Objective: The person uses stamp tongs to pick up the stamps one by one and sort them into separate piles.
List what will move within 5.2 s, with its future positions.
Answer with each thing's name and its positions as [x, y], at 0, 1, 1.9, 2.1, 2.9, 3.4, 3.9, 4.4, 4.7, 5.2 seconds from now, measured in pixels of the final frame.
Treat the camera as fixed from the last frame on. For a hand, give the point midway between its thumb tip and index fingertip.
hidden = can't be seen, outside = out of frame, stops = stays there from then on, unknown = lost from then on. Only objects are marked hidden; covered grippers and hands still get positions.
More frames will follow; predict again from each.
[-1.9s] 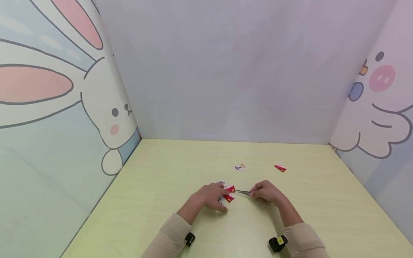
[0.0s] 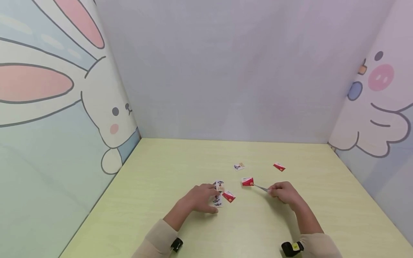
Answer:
metal stamp tongs: [263, 188] [279, 185] [291, 179] [292, 178] [293, 180] [295, 179] [293, 180] [286, 175] [281, 174] [269, 178]
red and white stamp: [247, 182] [264, 176] [279, 169] stops
right hand: [271, 195] [288, 193] [300, 188] [302, 187] [303, 189] [303, 188] [299, 186] [292, 181] [288, 181] [277, 185]

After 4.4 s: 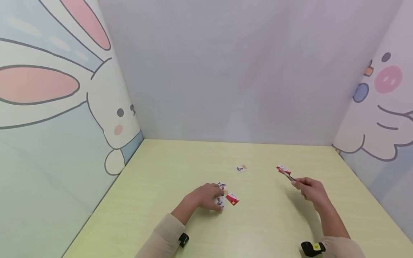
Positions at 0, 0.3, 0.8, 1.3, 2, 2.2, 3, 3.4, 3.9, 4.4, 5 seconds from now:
metal stamp tongs: [290, 178] [285, 176] [272, 180] [263, 183] [248, 189] [246, 190] [237, 191] [236, 191] [239, 189] [245, 188] [253, 180]
white and orange picture stamp: [223, 188] [223, 188] [223, 188] [223, 188] [223, 188] [223, 188] [223, 188] [223, 187] [226, 185] [232, 183] [241, 174]
right hand: [296, 184] [292, 183] [280, 187] [271, 190] [256, 194] [253, 195] [245, 195] [244, 195] [247, 194] [253, 193] [261, 187]

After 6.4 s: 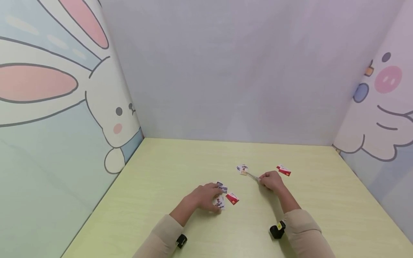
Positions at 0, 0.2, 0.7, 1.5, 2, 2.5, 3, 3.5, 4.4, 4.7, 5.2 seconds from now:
metal stamp tongs: [254, 177] [255, 178] [255, 183] [242, 189] [236, 192] [236, 192] [240, 190] [240, 184] [228, 174] [225, 174] [223, 174]
small dark purple stamp: [223, 188] [223, 189] [223, 188] [223, 188] [223, 188] [224, 188] [227, 185] [227, 177] [217, 169] [214, 168] [213, 168]
right hand: [262, 183] [263, 184] [262, 190] [250, 196] [244, 197] [245, 197] [249, 197] [247, 190] [235, 181] [231, 180] [229, 179]

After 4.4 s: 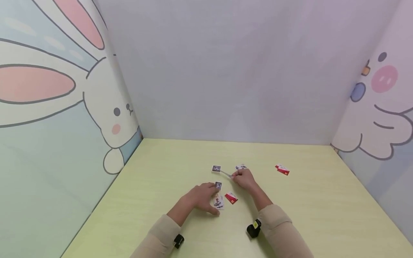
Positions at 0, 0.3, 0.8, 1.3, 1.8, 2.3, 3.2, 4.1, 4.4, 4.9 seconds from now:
metal stamp tongs: [227, 174] [224, 174] [222, 173] [224, 173] [227, 179] [231, 185] [230, 189] [232, 187] [232, 185] [229, 181]
left hand: [219, 205] [219, 205] [221, 205] [221, 206] [222, 206] [222, 207] [222, 206] [218, 208] [218, 209] [217, 216]
right hand: [234, 181] [230, 179] [228, 178] [230, 180] [233, 185] [238, 190] [237, 194] [240, 191] [239, 190] [237, 186]

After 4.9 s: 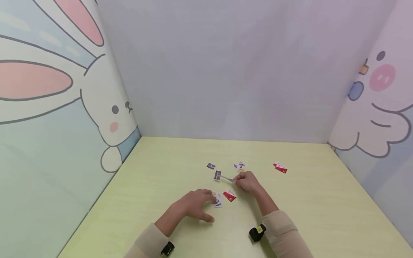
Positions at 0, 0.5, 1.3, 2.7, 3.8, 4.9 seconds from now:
metal stamp tongs: [228, 179] [224, 175] [222, 172] [228, 177] [228, 191] [224, 197]
small dark purple stamp: [217, 176] [214, 171] stops
right hand: [236, 184] [231, 180] [229, 178] [234, 184] [236, 196] [233, 202]

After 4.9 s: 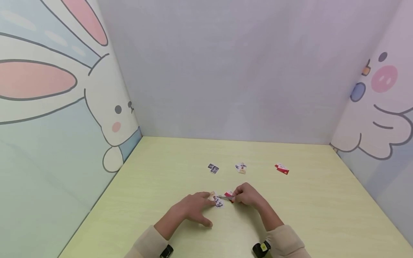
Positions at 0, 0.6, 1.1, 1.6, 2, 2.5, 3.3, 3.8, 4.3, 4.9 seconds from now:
metal stamp tongs: [226, 198] [225, 197] [232, 196] [235, 193] [240, 190] [247, 186] [251, 178] [252, 177] [252, 176] [254, 180]
white and orange picture stamp: [215, 197] [215, 197] [218, 194] [222, 191] [228, 186] [236, 181] [240, 173] stops
left hand: [214, 218] [213, 214] [218, 217] [221, 217] stops
right hand: [234, 203] [234, 202] [239, 201] [243, 199] [249, 196] [256, 192] [258, 183] [257, 182] [258, 183] [261, 187]

